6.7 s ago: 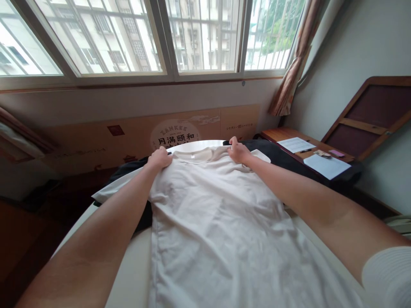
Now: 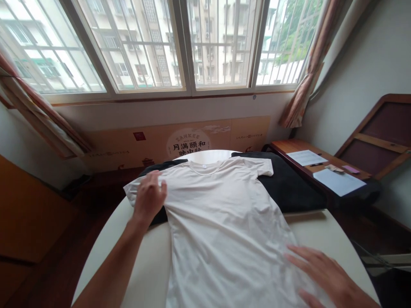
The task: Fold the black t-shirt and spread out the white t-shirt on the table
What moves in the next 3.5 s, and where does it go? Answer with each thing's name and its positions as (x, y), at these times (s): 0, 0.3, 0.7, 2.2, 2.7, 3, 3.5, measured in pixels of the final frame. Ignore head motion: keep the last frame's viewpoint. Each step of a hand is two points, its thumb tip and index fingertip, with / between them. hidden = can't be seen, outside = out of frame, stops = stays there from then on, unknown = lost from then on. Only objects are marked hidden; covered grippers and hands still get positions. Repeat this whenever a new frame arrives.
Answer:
left hand: (163, 183)/(162, 176) (205, 206)/(206, 193) (208, 213)/(207, 195) (210, 219)/(210, 198) (211, 222)/(209, 201) (200, 183)/(195, 170) (198, 174)/(195, 166)
right hand: (299, 275)/(284, 247) (271, 189)/(267, 181) (277, 172)/(274, 172) (217, 167)/(222, 160) (211, 169)/(221, 162) stops

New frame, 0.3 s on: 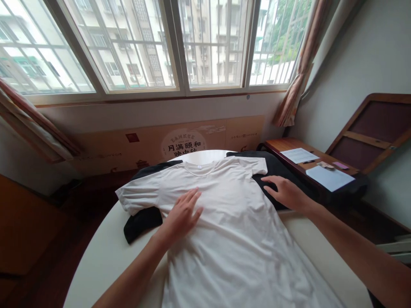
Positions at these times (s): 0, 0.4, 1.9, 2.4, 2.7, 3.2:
left hand: (200, 208)/(201, 194) (204, 214)/(203, 196) (206, 220)/(206, 199) (207, 223)/(205, 202) (195, 184)/(190, 172) (193, 176)/(190, 167)
right hand: (266, 187)/(261, 180) (271, 171)/(268, 171) (213, 167)/(217, 161) (207, 170)/(216, 163) stops

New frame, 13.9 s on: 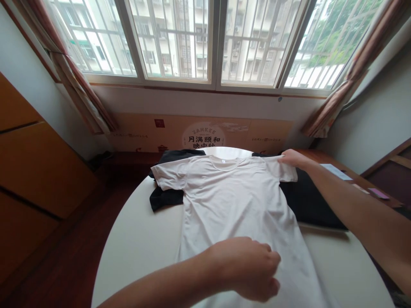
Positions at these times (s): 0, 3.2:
white t-shirt: (236, 221) (218, 241)
left hand: (276, 285)/(270, 271) (235, 182)/(234, 178)

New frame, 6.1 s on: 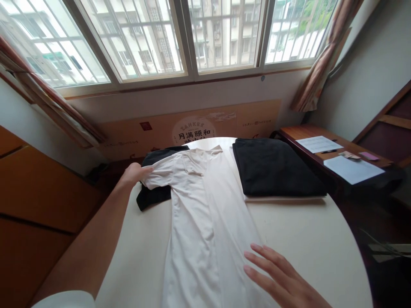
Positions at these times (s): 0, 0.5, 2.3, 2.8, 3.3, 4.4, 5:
white t-shirt: (212, 218) (211, 218) (226, 240) (227, 242) (235, 245) (232, 248) (230, 249)
right hand: outside/(245, 272) outside/(252, 266) outside/(281, 307) outside outside/(290, 292) (296, 292)/(299, 288) (318, 262)/(324, 267)

